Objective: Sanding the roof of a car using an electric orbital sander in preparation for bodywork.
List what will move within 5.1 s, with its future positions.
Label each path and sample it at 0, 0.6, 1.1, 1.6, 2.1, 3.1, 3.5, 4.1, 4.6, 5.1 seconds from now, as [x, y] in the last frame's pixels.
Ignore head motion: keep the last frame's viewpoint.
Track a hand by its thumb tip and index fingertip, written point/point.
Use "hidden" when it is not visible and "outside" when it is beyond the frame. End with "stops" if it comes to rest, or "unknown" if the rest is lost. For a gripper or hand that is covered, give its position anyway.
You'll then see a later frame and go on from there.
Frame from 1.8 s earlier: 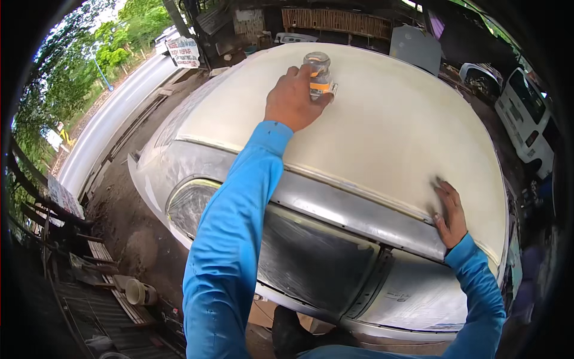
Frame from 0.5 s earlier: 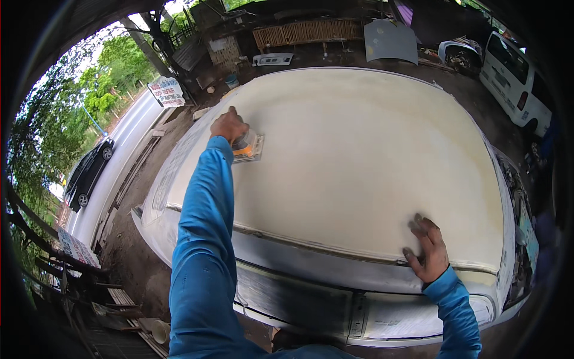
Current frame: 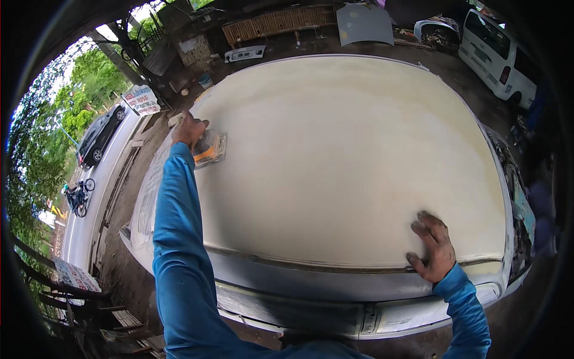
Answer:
orange and grey electric sander: [207, 146] [327, 122] [332, 114] [324, 124] [321, 138] [302, 137] [316, 146] [297, 147] [305, 148] [277, 186]
left hand: [206, 121]/[185, 112] [340, 102]/[329, 84] [343, 90]/[334, 75] [334, 101]/[322, 85] [332, 115]/[321, 95] [312, 111]/[300, 98] [328, 118]/[314, 106] [297, 121]/[286, 107] [318, 125]/[312, 116] [290, 152]/[273, 140]
right hand: [412, 255]/[417, 228] [411, 257]/[417, 230] [412, 254]/[418, 226] [411, 250]/[419, 228] [411, 247]/[420, 226] [412, 246]/[420, 226] [416, 243]/[422, 224] [427, 230]/[429, 217] [411, 222]/[412, 209] unknown

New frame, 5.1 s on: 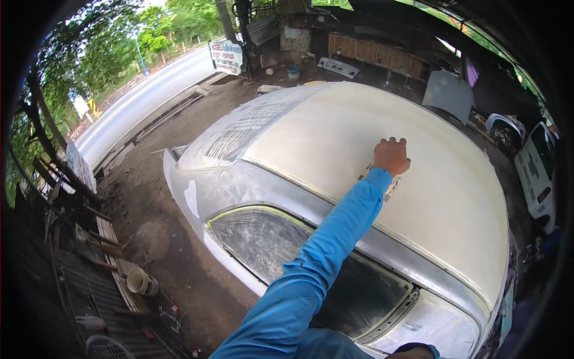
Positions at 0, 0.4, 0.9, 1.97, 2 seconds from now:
orange and grey electric sander: [386, 178] [413, 190] [430, 179] [448, 169] [449, 169]
left hand: [408, 160]/[399, 146] [431, 176]/[427, 161] [450, 167]/[442, 148] [458, 161]/[457, 142] [458, 162]/[458, 142]
right hand: outside outside [441, 341]/[448, 332] [515, 279]/[519, 277] [516, 280]/[520, 279]

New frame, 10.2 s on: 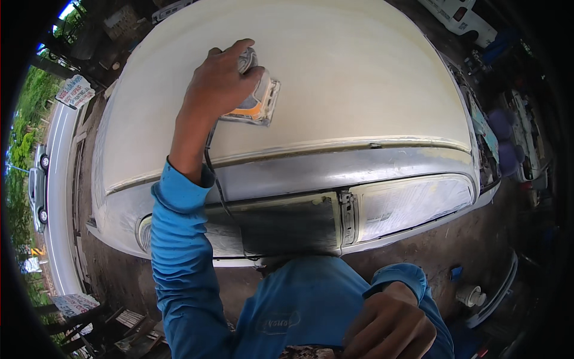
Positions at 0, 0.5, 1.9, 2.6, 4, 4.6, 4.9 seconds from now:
orange and grey electric sander: [253, 92] [315, 107] [339, 117] [404, 123] [176, 143] [175, 139] [231, 116]
left hand: [258, 69]/[246, 42] [326, 86]/[319, 53] [348, 109]/[345, 71] [420, 114]/[421, 83] [171, 130]/[158, 101] [169, 115]/[153, 99] [247, 97]/[227, 76]
right hand: outside [358, 243]/[365, 234] [409, 132]/[409, 145] [442, 147]/[423, 147] [171, 160]/[158, 109] [183, 154]/[167, 132] [251, 134]/[244, 109]

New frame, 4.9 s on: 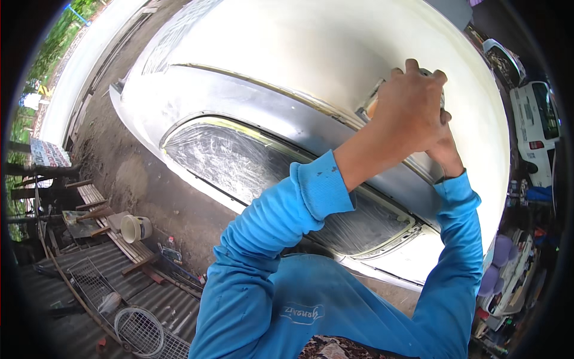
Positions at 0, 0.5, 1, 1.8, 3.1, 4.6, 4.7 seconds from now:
orange and grey electric sander: [399, 103] [291, 52] [233, 30] [448, 87] outside outside outside
left hand: [439, 111]/[431, 78] [306, 32]/[288, 5] outside [466, 79]/[458, 66] [225, 12]/[222, 7] [213, 11]/[209, 4] [212, 11]/[209, 4]
right hand: [397, 129]/[402, 104] [278, 73]/[276, 44] [224, 33]/[219, 15] [449, 81]/[460, 73] outside outside outside

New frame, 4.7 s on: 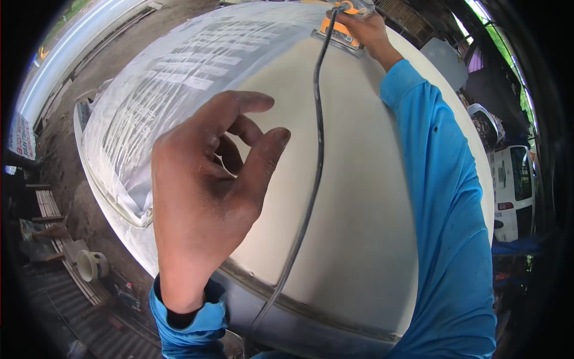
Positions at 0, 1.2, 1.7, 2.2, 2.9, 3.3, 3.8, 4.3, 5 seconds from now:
orange and grey electric sander: [343, 24] [321, 39] [321, 40] [319, 40] [391, 50] [376, 39] [383, 43] [464, 144] [406, 62]
left hand: [276, 139]/[268, 107] [227, 94]/[216, 78] [231, 97]/[220, 77] [233, 96]/[221, 77] [250, 112]/[238, 89] [256, 118]/[244, 92] [256, 123]/[249, 96] [246, 114]/[239, 92] [256, 125]/[250, 99]
right hand: [332, 13]/[338, 2] [312, 22]/[340, 13] [304, 25]/[321, 5] [301, 27]/[317, 9] [386, 38]/[395, 34] [371, 29]/[381, 28] [379, 34]/[395, 32] [467, 141]/[466, 133] [405, 54]/[404, 53]

